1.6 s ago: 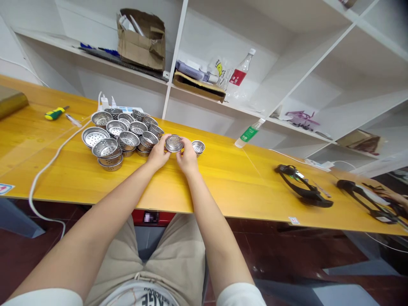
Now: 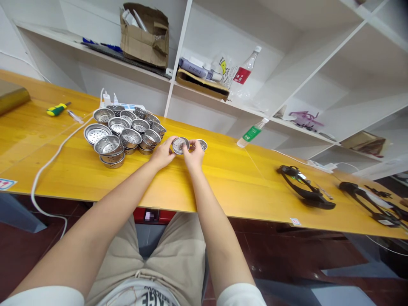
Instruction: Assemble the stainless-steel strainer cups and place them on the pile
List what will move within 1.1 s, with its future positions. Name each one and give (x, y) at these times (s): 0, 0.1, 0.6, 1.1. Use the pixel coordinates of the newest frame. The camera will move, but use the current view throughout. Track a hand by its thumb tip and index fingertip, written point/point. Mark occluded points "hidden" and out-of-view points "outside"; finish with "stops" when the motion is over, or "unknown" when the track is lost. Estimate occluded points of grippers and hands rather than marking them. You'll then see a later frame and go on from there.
perforated steel strainer cup: (180, 145) (184, 145) (207, 144) (200, 143)
right hand: (185, 145)/(187, 144) (189, 143)/(190, 143) (207, 142)/(211, 146) (200, 145)/(211, 142)

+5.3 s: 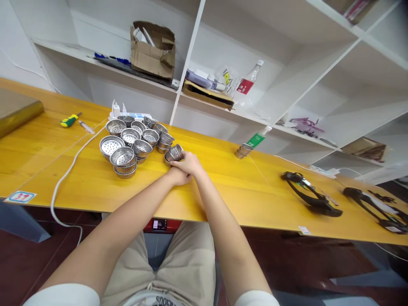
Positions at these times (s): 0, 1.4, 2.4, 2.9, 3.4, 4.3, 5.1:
perforated steel strainer cup: (170, 159) hidden hidden (182, 155) stops
perforated steel strainer cup: hidden (185, 153) (181, 149) (198, 166) (192, 159) hidden (193, 155)
perforated steel strainer cup: (177, 152) (195, 149) (192, 149) (215, 150) (202, 148) (185, 153) (183, 156)
left hand: (194, 174)/(195, 167) (189, 161)/(182, 154) (180, 156)/(183, 156) (192, 169)/(193, 170) (189, 166)/(193, 163) (179, 145)/(190, 152) (178, 146)/(181, 154)
right hand: (170, 163)/(177, 160) (193, 152)/(194, 156) (190, 154)/(193, 157) (216, 150)/(209, 152) (201, 151)/(199, 155) (182, 162)/(181, 160) (184, 164)/(184, 161)

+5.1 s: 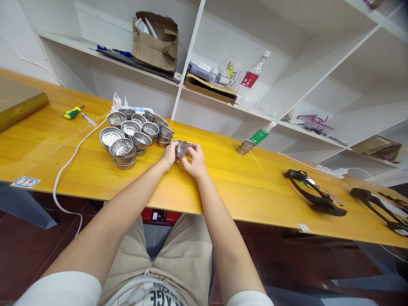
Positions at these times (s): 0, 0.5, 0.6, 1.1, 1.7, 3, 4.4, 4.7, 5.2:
perforated steel strainer cup: (192, 146) (192, 146) (192, 146) (192, 146) (192, 146) (191, 150) (180, 145) (183, 150) (183, 149)
perforated steel strainer cup: (182, 150) (180, 151) (180, 152) (182, 151) (180, 152) (174, 156) hidden hidden hidden
left hand: (177, 140)/(180, 147) (178, 142)/(179, 150) (180, 143)/(180, 151) (183, 142)/(181, 151) (181, 137)/(182, 150) (171, 151)/(172, 149) (178, 132)/(178, 145) (186, 141)/(185, 148) (187, 141)/(185, 147)
right hand: (183, 157)/(183, 154) (176, 157)/(180, 160) (175, 158)/(180, 162) (177, 154)/(187, 163) (201, 141)/(200, 156) (189, 155)/(188, 154) (181, 150)/(183, 152) (189, 146)/(189, 158) (186, 147)/(192, 160)

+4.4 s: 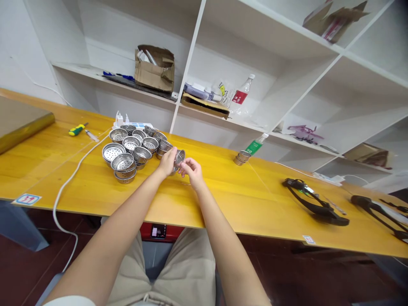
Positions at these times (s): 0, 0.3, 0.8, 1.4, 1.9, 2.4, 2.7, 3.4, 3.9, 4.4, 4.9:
perforated steel strainer cup: (177, 157) (177, 157) (177, 157) (177, 157) (177, 157) (177, 157) (177, 157) (177, 156) (179, 165) (183, 167) (178, 167)
perforated steel strainer cup: (179, 158) (182, 163) (182, 162) (176, 155) (172, 159) (171, 162) (172, 164) (188, 163) (193, 157) stops
perforated steel strainer cup: hidden hidden hidden (171, 169) (171, 169) (171, 169) (171, 169) (186, 169) (191, 163) stops
left hand: (177, 146)/(177, 158) (185, 154)/(184, 160) (185, 155)/(184, 160) (173, 144)/(174, 151) (176, 147)/(175, 150) (171, 157)/(173, 158) (172, 157)/(172, 162) (174, 158)/(175, 156) (174, 163)/(173, 166) (179, 166)/(181, 159) (175, 163)/(179, 162)
right hand: (180, 163)/(183, 165) (187, 160)/(189, 170) (185, 160)/(191, 173) (185, 163)/(190, 173) (185, 163)/(186, 174) (181, 164)/(180, 172) (179, 165)/(181, 173) (193, 166)/(195, 167) (193, 162)/(192, 165) (187, 165)/(187, 164) (181, 163)/(181, 168)

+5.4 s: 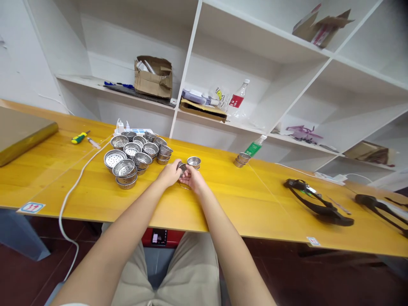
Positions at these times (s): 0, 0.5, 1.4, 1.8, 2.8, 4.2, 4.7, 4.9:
left hand: (179, 168)/(181, 161) (176, 166)/(178, 163) (172, 166)/(173, 166) (173, 165)/(172, 164) (183, 183)/(180, 181) (183, 190)/(187, 191) (189, 188)/(193, 189) (189, 188)/(192, 189)
right hand: (185, 165)/(187, 173) (185, 164)/(187, 174) (184, 179)/(188, 182) (188, 172)/(188, 178) (195, 169)/(189, 175) (195, 168)/(193, 173) (199, 165)/(194, 173) (204, 167)/(199, 174)

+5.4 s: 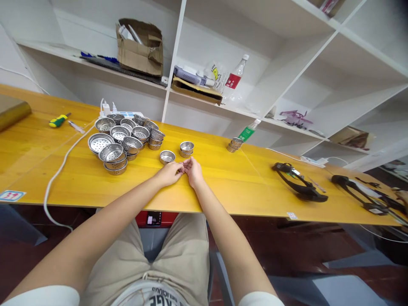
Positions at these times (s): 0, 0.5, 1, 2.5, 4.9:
perforated steel strainer cup: (167, 157) (167, 157) (167, 157) (188, 144) (191, 142)
left hand: (182, 172)/(183, 174) (182, 172)/(184, 174) (180, 172)/(182, 173) (177, 163)/(180, 164) (175, 163)/(176, 163)
right hand: (191, 154)/(186, 162) (191, 153)/(186, 160) (177, 156)/(174, 158) (183, 154)/(198, 143) unknown

